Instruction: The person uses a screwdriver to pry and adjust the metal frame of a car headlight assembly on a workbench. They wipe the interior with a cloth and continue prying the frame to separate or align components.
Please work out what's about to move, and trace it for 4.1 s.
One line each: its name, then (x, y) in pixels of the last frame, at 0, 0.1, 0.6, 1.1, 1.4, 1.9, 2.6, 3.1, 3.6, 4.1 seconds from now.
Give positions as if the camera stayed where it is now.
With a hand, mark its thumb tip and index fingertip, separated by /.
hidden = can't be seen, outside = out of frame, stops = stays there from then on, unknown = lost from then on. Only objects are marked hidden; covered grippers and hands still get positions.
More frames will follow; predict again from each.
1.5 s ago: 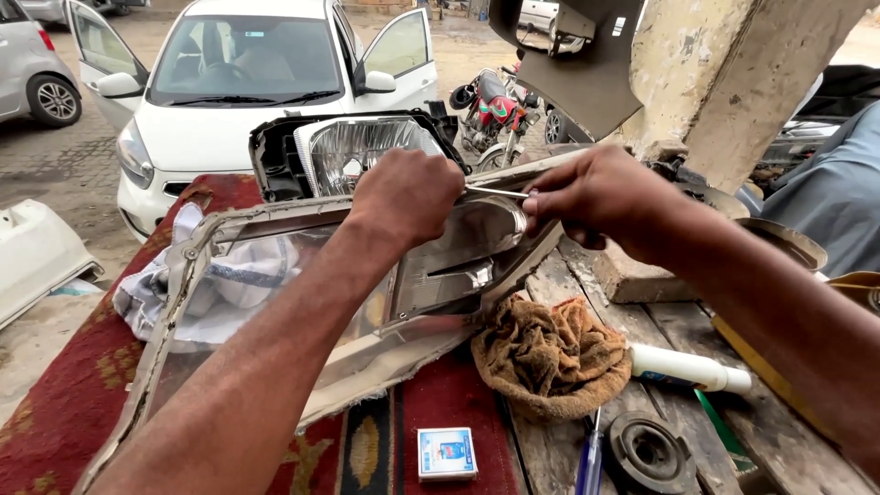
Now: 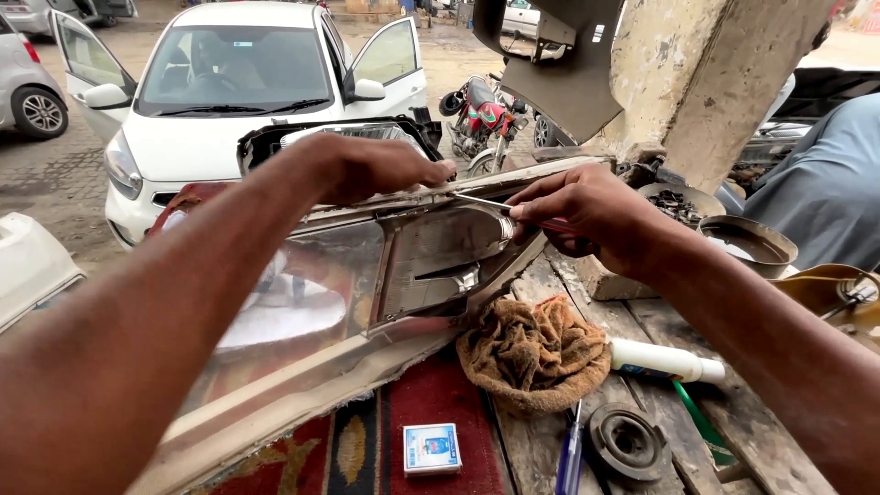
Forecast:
left hand: (459, 168)/(438, 180) (456, 172)/(436, 183) (430, 203)/(443, 189) (427, 203)/(443, 190) (426, 196)/(439, 186) (419, 195)/(434, 184) stops
right hand: (516, 215)/(505, 207) (515, 217)/(504, 203) (515, 217)/(504, 218) (505, 214)/(499, 203) (521, 201)/(508, 210) (519, 195)/(513, 220) (520, 189)/(513, 209) (508, 207)/(501, 217) (503, 205)/(502, 197) (525, 187)/(518, 215)

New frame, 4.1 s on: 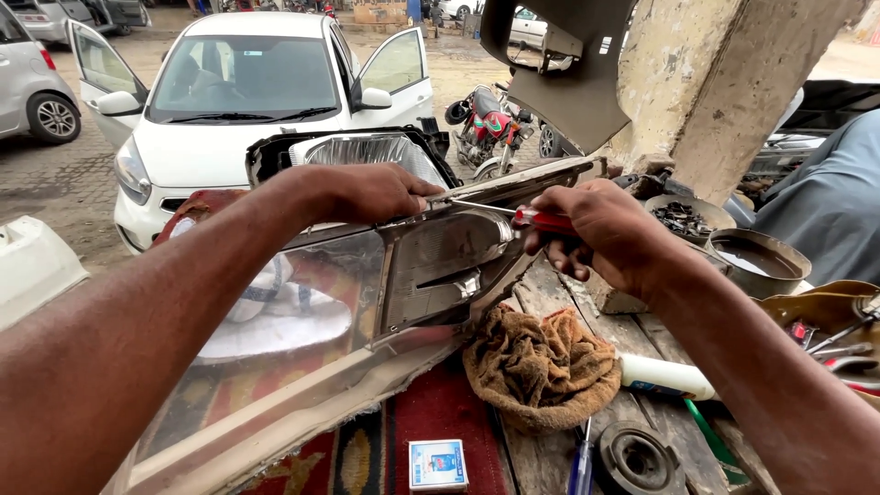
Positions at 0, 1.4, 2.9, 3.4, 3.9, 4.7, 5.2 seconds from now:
red-handled screwdriver: (520, 214) (476, 209) (477, 205) (499, 224) (564, 293) (568, 297) (577, 287)
right hand: (535, 200)/(527, 228) (439, 205)/(437, 217) (436, 204)/(437, 206) (460, 229)/(458, 227) (559, 315)/(565, 317) (562, 309)/(566, 312) (567, 299)/(576, 312)

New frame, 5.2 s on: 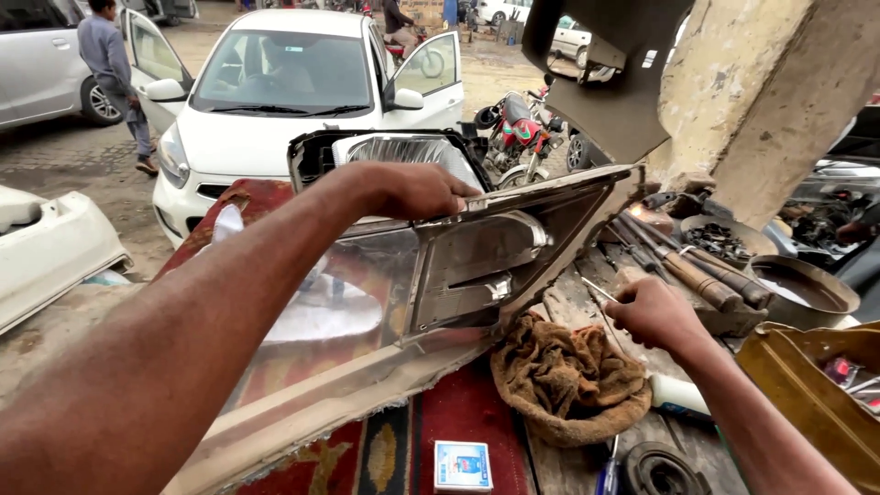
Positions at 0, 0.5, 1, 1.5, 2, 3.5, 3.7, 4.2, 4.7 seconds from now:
clear headlight lens with frame: (369, 305) (389, 289) (395, 283) (382, 272) (371, 276) stops
red-handled screwdriver: (615, 301) (606, 327) (575, 322) (548, 329) (565, 336) (612, 238) (608, 232) (621, 224) (625, 221)
left hand: (466, 209)/(480, 202) (447, 236)/(489, 195) (422, 202)/(493, 186) (480, 224)/(466, 214) (461, 196)/(468, 199) (460, 208)/(468, 198) stops
right hand: (604, 312)/(612, 326) (585, 317)/(580, 316) (570, 310)/(553, 301) (540, 333)/(528, 329) (559, 352)/(547, 323) (616, 216)/(598, 219) (614, 209)/(592, 216) (634, 203)/(609, 209) (637, 201)/(613, 206)

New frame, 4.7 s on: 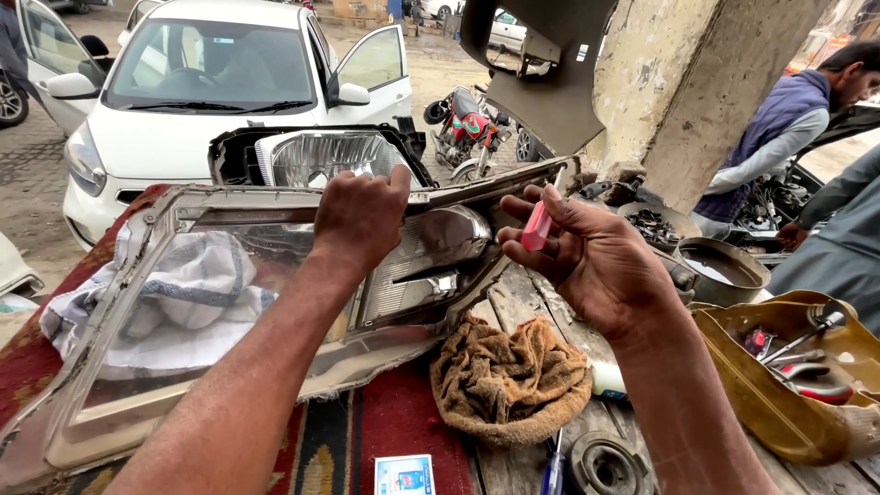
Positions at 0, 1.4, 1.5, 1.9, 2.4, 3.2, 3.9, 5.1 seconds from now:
left hand: (382, 206)/(390, 201) (374, 196)/(386, 201) (375, 199)/(386, 203) (393, 221)/(385, 207) (395, 221)/(384, 205) (394, 223)/(383, 208) (381, 207)/(391, 209) (377, 200)/(385, 209)
right hand: (552, 194)/(532, 199) (563, 199)/(549, 194) (558, 213)/(525, 186) (550, 205)/(533, 210) (561, 211)/(529, 194) (560, 225)/(537, 208) (552, 216)/(542, 205) (546, 218)/(527, 198)

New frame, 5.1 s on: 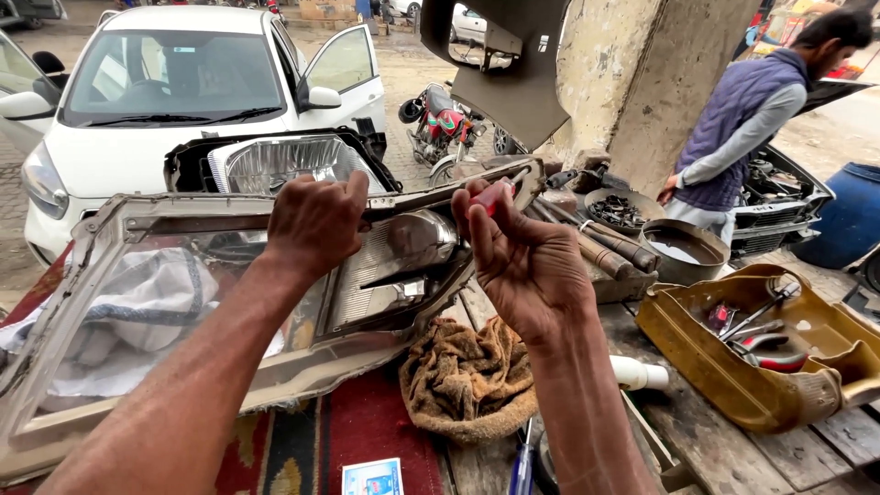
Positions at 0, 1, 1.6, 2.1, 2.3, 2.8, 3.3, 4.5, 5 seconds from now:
right hand: (497, 204)/(479, 186) (500, 214)/(495, 193) (512, 196)/(506, 197) (501, 182)/(490, 200) (504, 191)/(503, 203) (518, 190)/(504, 198) (508, 191)/(502, 190) (486, 217)/(456, 194) (494, 209)/(474, 180)

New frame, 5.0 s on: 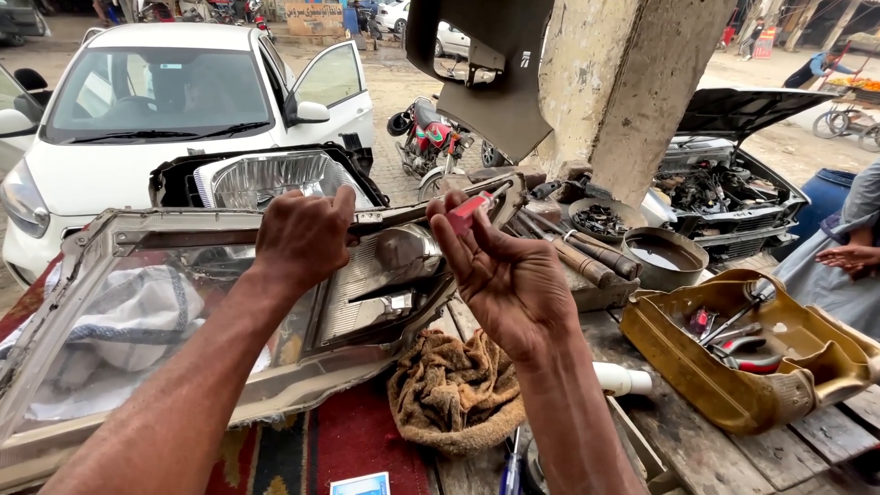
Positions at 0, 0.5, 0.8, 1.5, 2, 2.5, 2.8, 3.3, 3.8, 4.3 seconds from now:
red-handled screwdriver: (474, 209) (459, 214) (462, 213) (463, 222) (463, 214) (467, 217) (463, 225) (460, 219) (465, 231) (460, 239)
left hand: (322, 214)/(335, 220) (326, 211)/(337, 214) (330, 211)/(335, 218) (323, 213)/(334, 217) (322, 212)/(334, 220) (324, 210)/(335, 220) (321, 212)/(335, 219) (320, 211)/(335, 217) (348, 232)/(333, 221) (351, 231)/(334, 220)
right hand: (475, 224)/(455, 195) (460, 208)/(454, 210) (460, 226)/(434, 188) (470, 212)/(446, 202) (466, 214)/(460, 207) (477, 225)/(451, 198) (472, 210)/(464, 208) (479, 222)/(452, 197) (477, 224)/(460, 198) (477, 207)/(449, 214)

